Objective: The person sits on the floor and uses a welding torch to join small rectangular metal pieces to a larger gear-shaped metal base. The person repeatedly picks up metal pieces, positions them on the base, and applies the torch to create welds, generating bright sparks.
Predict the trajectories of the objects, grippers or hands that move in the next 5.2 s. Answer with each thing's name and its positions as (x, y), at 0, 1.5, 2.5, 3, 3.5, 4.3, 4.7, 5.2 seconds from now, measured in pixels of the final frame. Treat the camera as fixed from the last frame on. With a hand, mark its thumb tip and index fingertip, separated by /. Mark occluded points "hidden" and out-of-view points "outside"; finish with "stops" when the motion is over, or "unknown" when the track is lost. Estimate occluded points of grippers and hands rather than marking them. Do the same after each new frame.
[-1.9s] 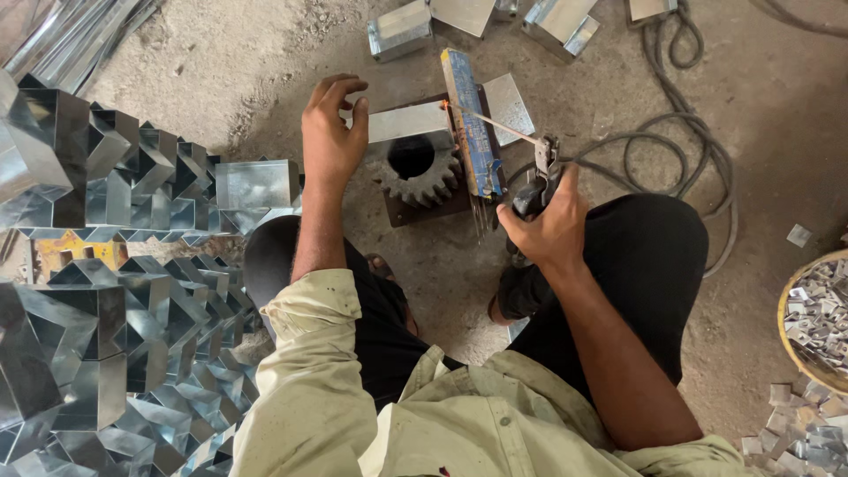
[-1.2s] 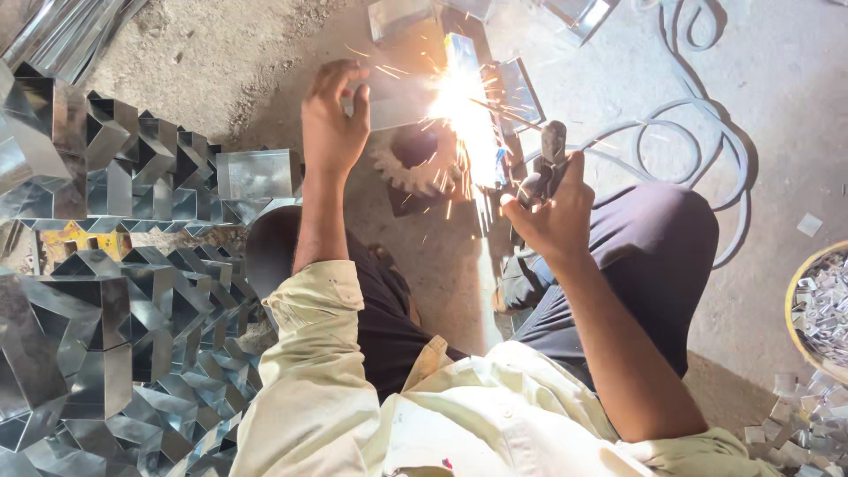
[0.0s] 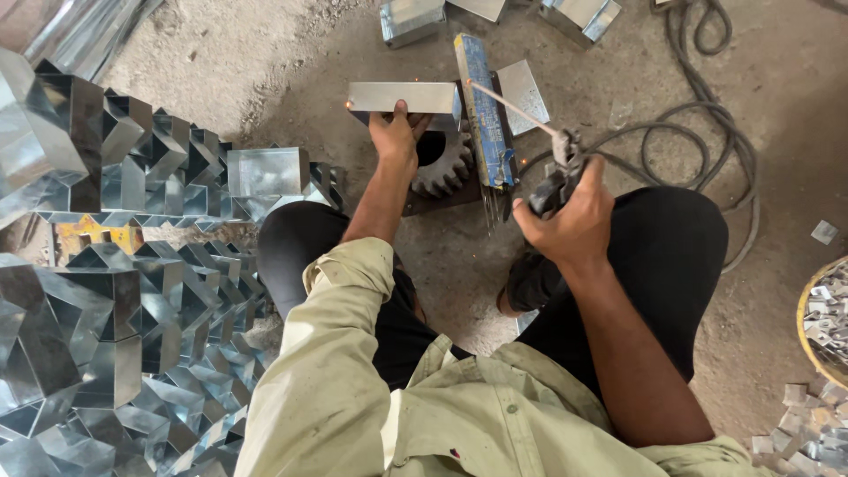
welding electrode holder with rod: (559, 178) (537, 181) (557, 179) (552, 177) (545, 183) (559, 178) stops
folded sheet-metal box: (404, 102) (401, 113) (401, 112) (386, 112) (402, 131) (420, 126) stops
left hand: (400, 99)/(393, 94) (316, 77)/(337, 96) (391, 107)/(395, 106) (407, 129)/(417, 105) (410, 116)/(417, 95) (350, 66)/(360, 54) (355, 67)/(365, 53) (359, 65)/(369, 58)
right hand: (520, 197)/(574, 164) (511, 203)/(547, 169) (516, 202)/(569, 164) (511, 197)/(565, 161) (507, 206)/(559, 160) (521, 202)/(565, 170) (523, 201)/(566, 162) (522, 199)/(563, 169)

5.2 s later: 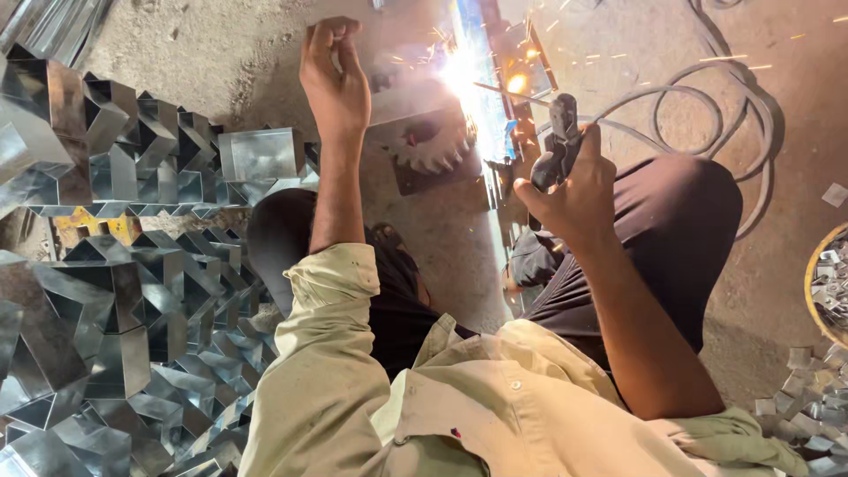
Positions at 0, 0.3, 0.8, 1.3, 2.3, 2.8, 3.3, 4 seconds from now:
welding electrode holder with rod: (558, 146) (582, 140) (567, 147) (563, 147) (586, 142) (568, 146) (549, 156) (548, 153)
folded sheet-metal box: (408, 102) (408, 102) (408, 102) (408, 102) (414, 82) (401, 82) stops
left hand: (341, 35)/(352, 26) (335, 37)/(348, 25) (335, 36)/(347, 23) (340, 37)/(348, 22) (409, 96)/(390, 69) (393, 77)/(382, 71) (398, 80)/(389, 72) (346, 73)/(359, 89)
right hand: (521, 175)/(564, 141) (533, 167)/(583, 142) (525, 176)/(577, 137) (526, 175)/(567, 142) (537, 167)/(596, 135) (527, 174)/(582, 132) (514, 184)/(569, 138) (513, 182)/(558, 145)

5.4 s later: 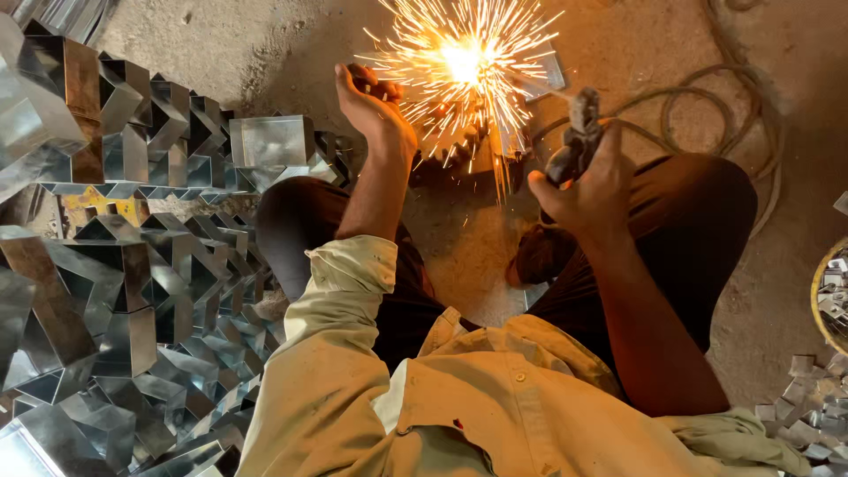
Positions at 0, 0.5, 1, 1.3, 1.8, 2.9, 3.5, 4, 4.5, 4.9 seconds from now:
welding electrode holder with rod: (576, 140) (606, 133) (600, 127) (604, 123) (568, 117) (583, 131) (577, 128) stops
folded sheet-metal box: (272, 142) (272, 142) (272, 142) (272, 142) (272, 142) (424, 85) (422, 73) (432, 73) stops
left hand: (336, 70)/(361, 82) (412, 57)/(416, 60) unknown
right hand: (534, 168)/(581, 139) (559, 158)/(619, 125) (555, 152)/(615, 108) (557, 154)/(611, 120) (529, 151)/(573, 119) (541, 158)/(610, 108) (536, 159)/(594, 110) (539, 154)/(584, 123) (541, 154)/(592, 115) (543, 153)/(584, 125)

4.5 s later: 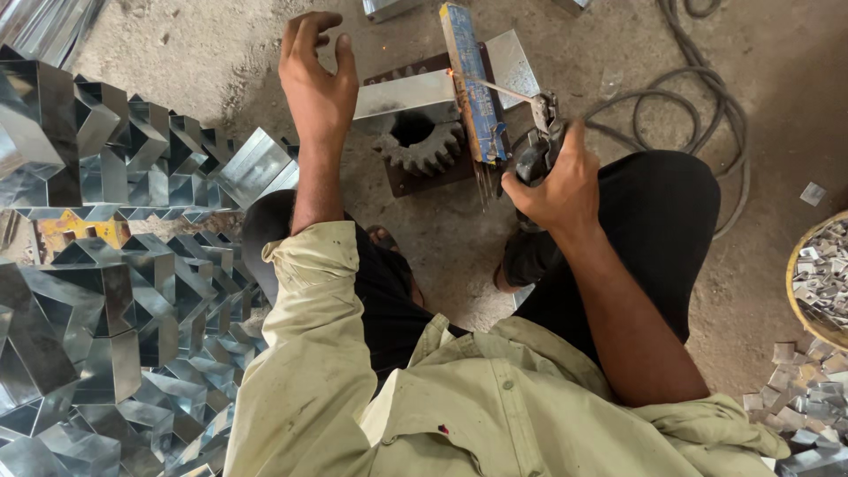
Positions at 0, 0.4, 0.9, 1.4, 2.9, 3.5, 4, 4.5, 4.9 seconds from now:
welding electrode holder with rod: (541, 143) (540, 140) (561, 132) (554, 138) (530, 138) (564, 132) (560, 138) (539, 145) (539, 143)
folded sheet-metal box: (404, 95) (404, 95) (404, 95) (378, 56) (392, 74) (391, 91) (387, 81) (398, 112) (407, 106)
left hand: (340, 38)/(335, 20) (345, 38)/(339, 25) (322, 44)/(300, 17) (395, 59)/(374, 54) (385, 78)/(392, 82) (379, 76)/(388, 79) (395, 107)/(403, 95) (403, 97)/(407, 83) (385, 63)/(384, 49)
right hand: (509, 169)/(554, 129) (511, 168)/(547, 140) (517, 159)/(567, 126) (513, 167)/(567, 123) (499, 165)/(540, 134) (518, 161)/(575, 119) (517, 166)/(576, 118) (505, 172)/(556, 128) (508, 174)/(544, 139)

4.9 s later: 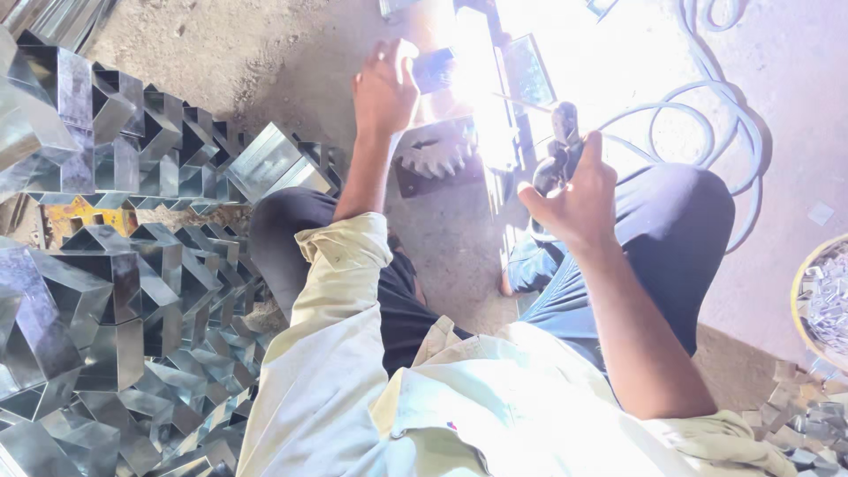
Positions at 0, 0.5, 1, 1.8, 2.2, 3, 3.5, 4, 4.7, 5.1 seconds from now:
welding electrode holder with rod: (559, 151) (563, 152) (582, 146) (553, 156) (556, 155) (586, 139) (576, 146) (571, 145) (561, 143) (577, 141)
folded sheet-metal box: (427, 106) (426, 106) (426, 105) (417, 82) (421, 82) (412, 84) hidden hidden hidden hidden
left hand: (406, 62)/(406, 48) (357, 32)/(352, 16) (428, 124)/(420, 81) (417, 84)/(408, 93) (379, 83)/(380, 90) (391, 80)/(397, 85) outside outside outside outside
right hand: (526, 180)/(564, 148) (529, 175)/(570, 146) (537, 174)/(591, 137) (517, 182)/(565, 144) (519, 182)/(563, 151) (540, 165)/(590, 144) (536, 167)/(588, 138) (532, 173)/(584, 137) (524, 173)/(570, 144) (535, 172)/(585, 148)

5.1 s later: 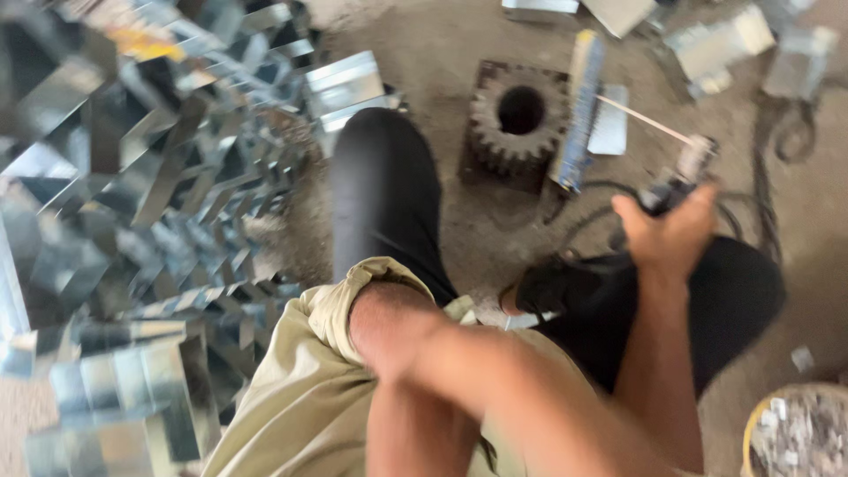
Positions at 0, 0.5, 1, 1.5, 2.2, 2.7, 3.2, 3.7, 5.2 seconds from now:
welding electrode holder with rod: (673, 186) (654, 186) (652, 195) (661, 192) (652, 187) (648, 187) (653, 185) (660, 187) (647, 188)
folded sheet-metal box: outside outside (184, 8) (529, 95) (546, 98) (546, 98) (546, 98) (546, 98) (544, 77)
left hand: (579, 410)/(582, 350) outside (152, 40)/(145, 13) (534, 70)/(517, 72) (513, 20)/(503, 19) (528, 18)/(525, 9) (535, 19)/(535, 9) (524, 20)/(522, 2) (540, 83)/(533, 83)
right hand: (620, 196)/(677, 195) (617, 205)/(663, 181) (605, 207)/(663, 191) (613, 198)/(677, 183) (609, 194)/(664, 184) (606, 194)/(662, 185) (614, 194)/(660, 187) (614, 191)/(665, 192) (605, 198)/(666, 189)

